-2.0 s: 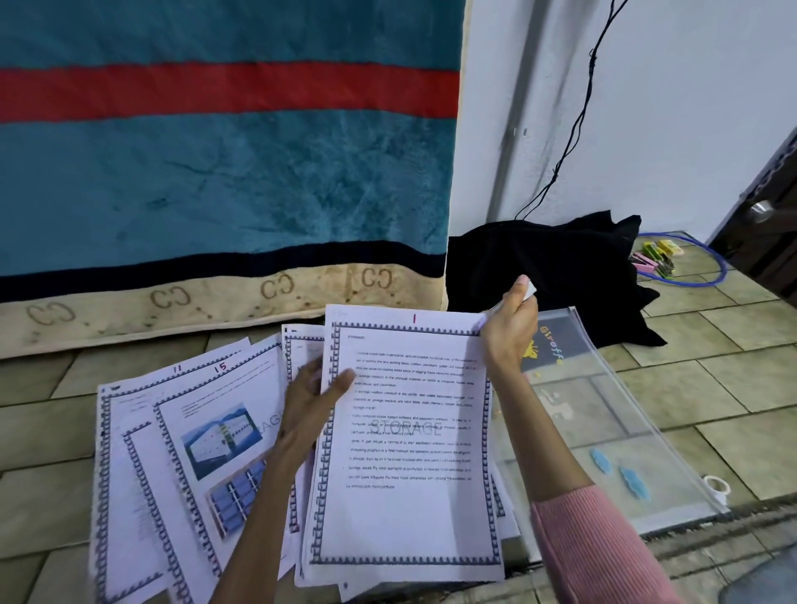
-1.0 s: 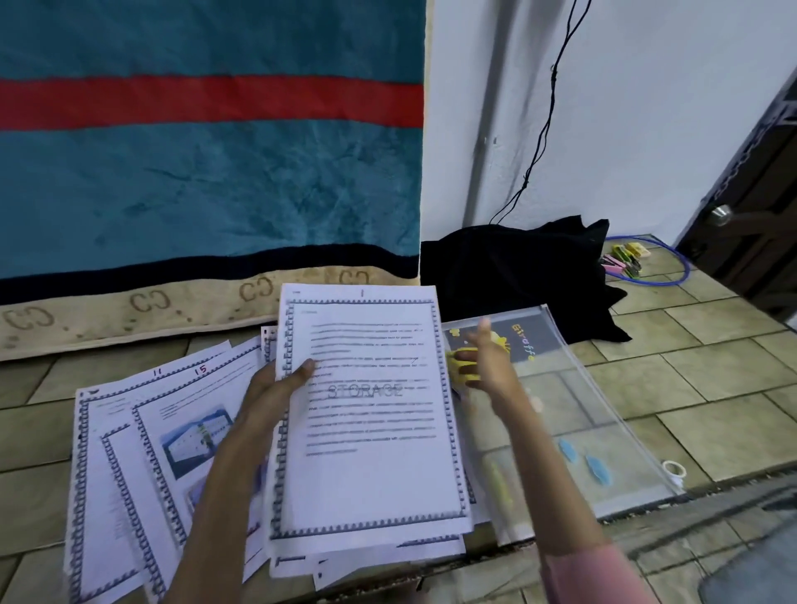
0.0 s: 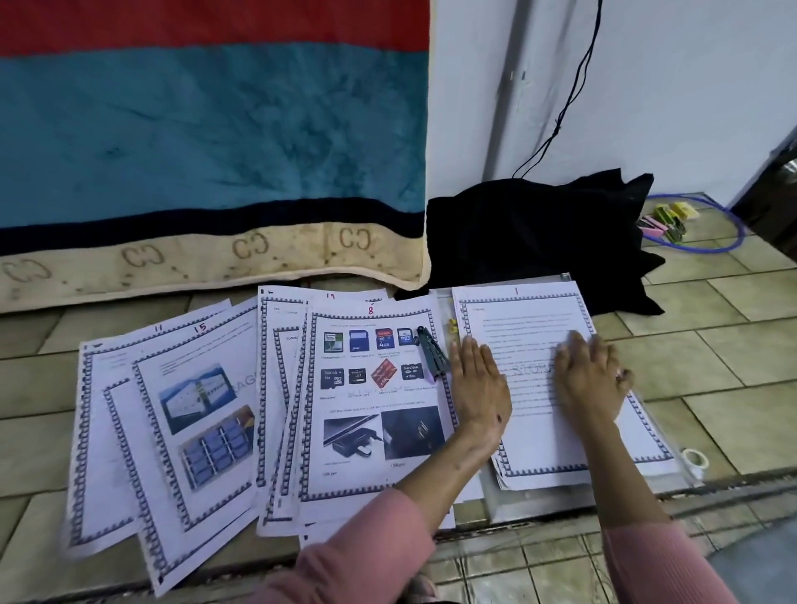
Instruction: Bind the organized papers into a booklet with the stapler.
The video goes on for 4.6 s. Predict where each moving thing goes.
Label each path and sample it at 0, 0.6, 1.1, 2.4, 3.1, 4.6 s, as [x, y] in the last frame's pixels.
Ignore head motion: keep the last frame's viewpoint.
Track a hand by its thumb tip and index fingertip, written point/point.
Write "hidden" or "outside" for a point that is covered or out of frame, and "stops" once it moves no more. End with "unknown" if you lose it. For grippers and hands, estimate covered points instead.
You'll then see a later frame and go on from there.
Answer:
stapled paper set with page 1 on top: [545, 380] [524, 379] stops
small teal and metal stapler: [432, 352] [422, 346] [447, 335] [475, 367] stops
text page numbered 6: hidden [199, 381] [199, 381] [143, 418] [153, 419] [88, 319]
page 8 with memory card pictures: [376, 405] [376, 405] [376, 405] [342, 408] stops
left hand: [497, 367]/[475, 337] [315, 376]/[297, 354] [310, 389]/[292, 373] [202, 399]/[196, 391] [221, 387]/[191, 377] [168, 277]/[170, 264]
right hand: [564, 349]/[576, 333] [414, 354]/[421, 335] [447, 368]/[440, 339] [282, 409]/[302, 368] [277, 409]/[304, 368] [413, 287]/[355, 301]

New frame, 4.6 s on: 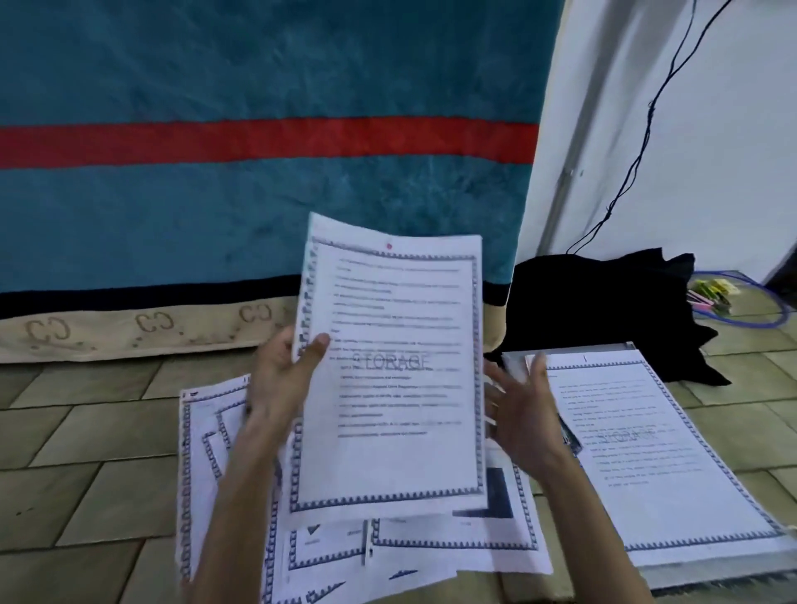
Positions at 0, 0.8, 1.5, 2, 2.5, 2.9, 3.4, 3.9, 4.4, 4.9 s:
text page numbered 6: [390, 371] [537, 448] [536, 450] [536, 450] [536, 450] [536, 450] [536, 450] [536, 450] [536, 450] [537, 459]
page 8 with memory card pictures: [492, 504] [424, 450] [468, 451] [466, 451] [449, 461] [449, 456] [442, 451] [432, 400] [424, 459] [424, 459]
text page numbered 7: hidden hidden hidden [283, 476] [283, 476] [283, 476] [283, 476] [355, 482] [342, 483] [319, 400]
page 9 with monitor picture: hidden hidden [305, 408] [305, 408] [353, 465] [374, 454] [405, 427] [403, 440] [390, 457] hidden
page 14 with device pictures: [416, 358] [416, 358] [370, 461] [404, 464] [427, 561] stops
left hand: [325, 335]/[331, 324] [394, 425]/[384, 411] [348, 436]/[330, 426] [355, 420]/[354, 421] [333, 444]/[302, 438] [336, 423]/[329, 448] [360, 396]/[378, 405] [297, 438]/[286, 439] [310, 447]/[302, 438] [266, 331]/[274, 319]
right hand: [530, 352]/[463, 362] [570, 419]/[578, 413] [466, 415]/[441, 388] [458, 408]/[447, 390] [434, 419]/[432, 410] [434, 415]/[426, 409] [417, 418]/[425, 435] [413, 419]/[404, 432] [386, 422]/[389, 403] [429, 428]/[463, 397]

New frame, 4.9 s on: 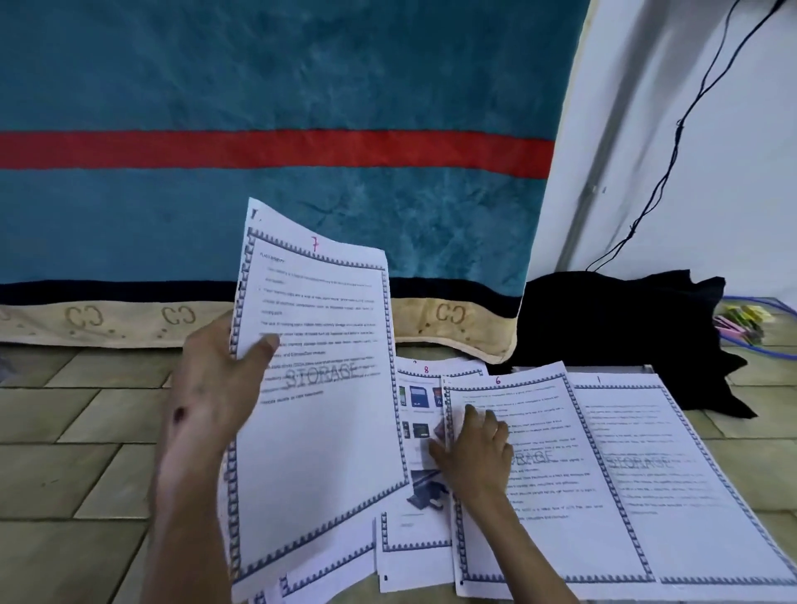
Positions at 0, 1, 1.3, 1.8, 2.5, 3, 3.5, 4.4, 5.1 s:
text page numbered 6: [536, 476] [472, 489] [491, 481] [535, 489] [537, 488] [500, 494] [571, 477] [579, 471] [579, 471]
page 8 with memory card pictures: [421, 467] [421, 467] [422, 462] [423, 454] [414, 451] [406, 435] [492, 435] [497, 429] hidden
text page numbered 7: [318, 396] [394, 485] [403, 473] [553, 368] [517, 371] [469, 368] hidden hidden hidden
page 9 with monitor picture: hidden hidden hidden hidden hidden hidden hidden [336, 452] [249, 461]
page 14 with device pictures: [420, 569] [420, 569] [420, 569] [420, 569] [420, 569] [420, 569] [420, 569] [415, 463] [388, 453]
left hand: [275, 328]/[283, 317] [417, 446]/[407, 426] [431, 427]/[435, 411] [398, 409]/[379, 410] [375, 395]/[376, 394] [405, 393]/[427, 394] [375, 415]/[367, 416] [333, 430]/[326, 429] [201, 432]/[207, 423]
right hand: [432, 437]/[469, 408] [474, 444]/[471, 431] [530, 444]/[532, 438] [578, 460]/[583, 454] [576, 451]/[579, 443] [537, 450]/[529, 429] [621, 447]/[627, 450] [421, 460]/[425, 426] [386, 438]/[388, 438]

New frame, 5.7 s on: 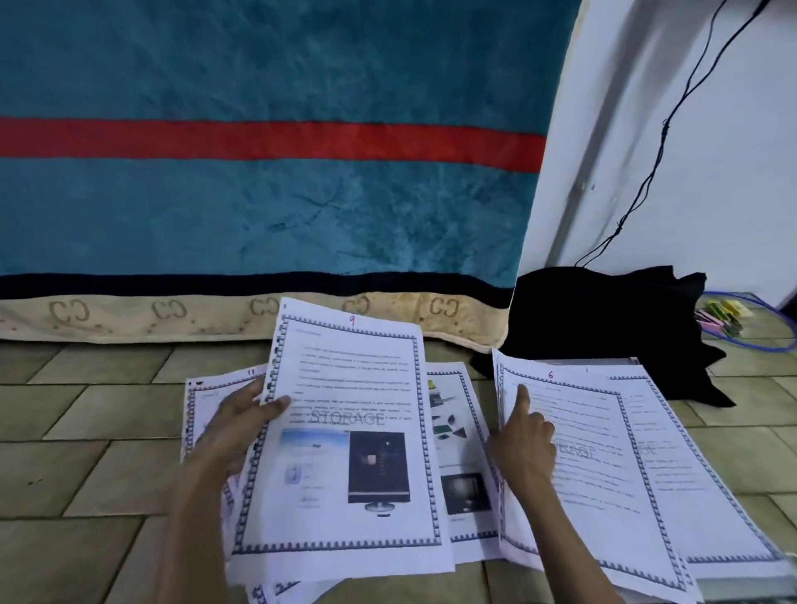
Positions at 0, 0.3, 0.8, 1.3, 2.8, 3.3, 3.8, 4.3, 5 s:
text page numbered 6: [579, 471] [610, 477] [573, 469] [543, 465] stops
page 9 with monitor picture: [345, 438] [445, 456] [473, 472] [450, 467] stops
mostly blank page numbered 10: hidden hidden hidden hidden [254, 532] [254, 532] [302, 477] [300, 476] [217, 367]
page 12 with blue table: [313, 451] [313, 451] [313, 451] [309, 469] [338, 454] [347, 454] [370, 412] [359, 390] [379, 395]
page 15 with two blue pictures: [242, 454] [242, 454] [242, 454] [242, 454] [295, 466] [297, 460] [336, 431] [314, 428] [282, 399]
left hand: [288, 400]/[294, 382] [392, 408]/[399, 390] [457, 428]/[462, 413] [305, 425]/[310, 411] [263, 427]/[263, 423] [269, 412]/[261, 420] [265, 408]/[262, 414] [261, 423]/[244, 426] [164, 257]/[179, 254]
right hand: [495, 437]/[525, 388] [586, 415]/[597, 370] [497, 418]/[511, 383] [399, 412]/[409, 404] [345, 438]/[332, 417] [348, 431]/[337, 421] [358, 422]/[361, 434] [328, 417]/[331, 404] [351, 431]/[336, 428]

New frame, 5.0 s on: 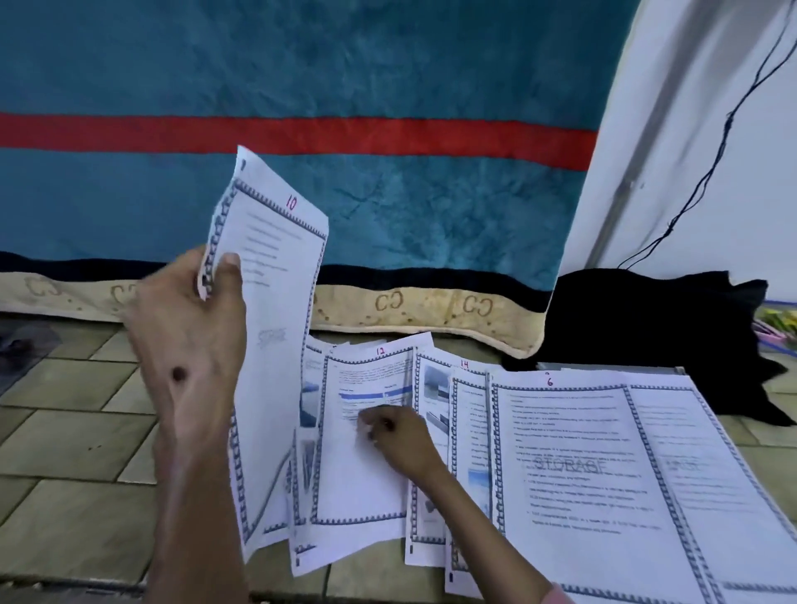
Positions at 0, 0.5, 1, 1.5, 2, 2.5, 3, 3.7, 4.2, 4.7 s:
text page numbered 6: [579, 482] [594, 481] [638, 483] [601, 472] [560, 468] [556, 467] [557, 465] [578, 470] [574, 469] [572, 467]
page 9 with monitor picture: [472, 467] [472, 467] [472, 467] [472, 467] [450, 481] [451, 493] [474, 489] [494, 475] stops
mostly blank page numbered 10: [268, 349] [397, 379] [401, 452] [371, 452] [333, 441] [334, 434] [341, 423] [324, 398] [370, 434] [431, 472]
left hand: [220, 245]/[232, 242] [336, 281]/[338, 275] [360, 380]/[355, 382] [330, 380]/[321, 377] [289, 370]/[284, 373] [284, 361]/[283, 359] [290, 348]/[293, 352] [272, 322]/[273, 323] [320, 364]/[321, 364] [390, 396]/[385, 396]
right hand: [382, 423]/[367, 418] [484, 426]/[518, 418] [544, 419]/[550, 435] [518, 430]/[500, 418] [430, 463]/[475, 441] [427, 467]/[471, 440] [459, 443]/[479, 460] [491, 434]/[491, 442] stops

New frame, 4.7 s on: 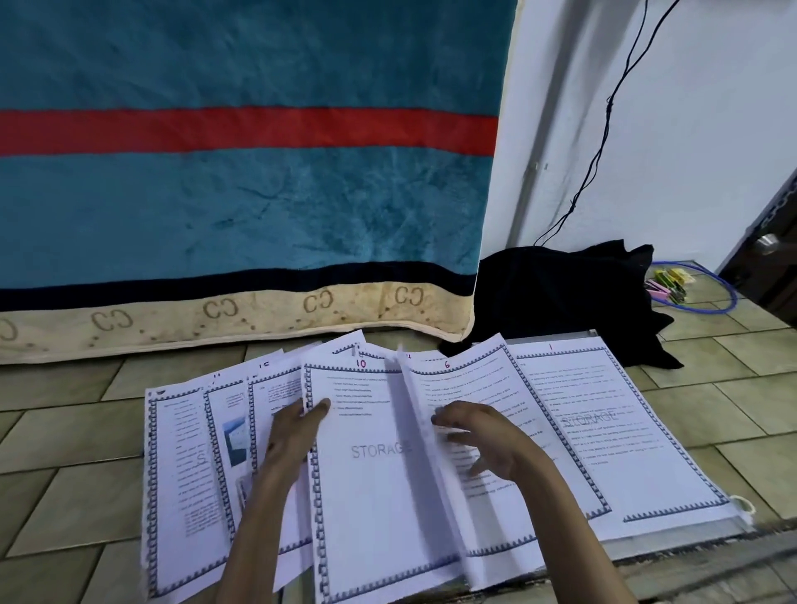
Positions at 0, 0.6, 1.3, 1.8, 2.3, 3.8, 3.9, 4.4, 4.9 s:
text page numbered 6: [504, 442] [474, 457] [438, 466] [440, 455] [439, 451] [472, 453] [461, 460] [466, 431] [380, 449]
page 8 with memory card pictures: hidden hidden hidden hidden hidden [575, 381] [554, 369] [392, 376] hidden
text page numbered 7: hidden hidden [333, 452] [353, 446] [361, 429] [500, 323] [477, 325] [504, 310] [380, 306]
page 9 with monitor picture: [436, 467] [399, 482] [289, 452] [328, 458] [327, 436] [354, 417] [352, 418] [366, 417] hidden
mostly blank page numbered 10: [377, 471] [357, 483] [275, 411] [311, 459] [311, 459] [311, 459] [311, 459] [337, 446] [297, 451]
left hand: [327, 401]/[324, 401] [368, 420]/[360, 416] [327, 426]/[314, 405] [326, 404]/[286, 367] [357, 394]/[354, 383] [343, 366]/[348, 368] [366, 356]/[371, 365] [316, 403]/[277, 397] [334, 391]/[328, 376]
right hand: [432, 418]/[430, 425] [502, 426]/[520, 421] [480, 455]/[477, 434] [473, 438]/[476, 425] [476, 431]/[475, 419] [510, 441]/[509, 425] [502, 445]/[496, 427] [504, 435]/[505, 436] [419, 411]/[423, 389]

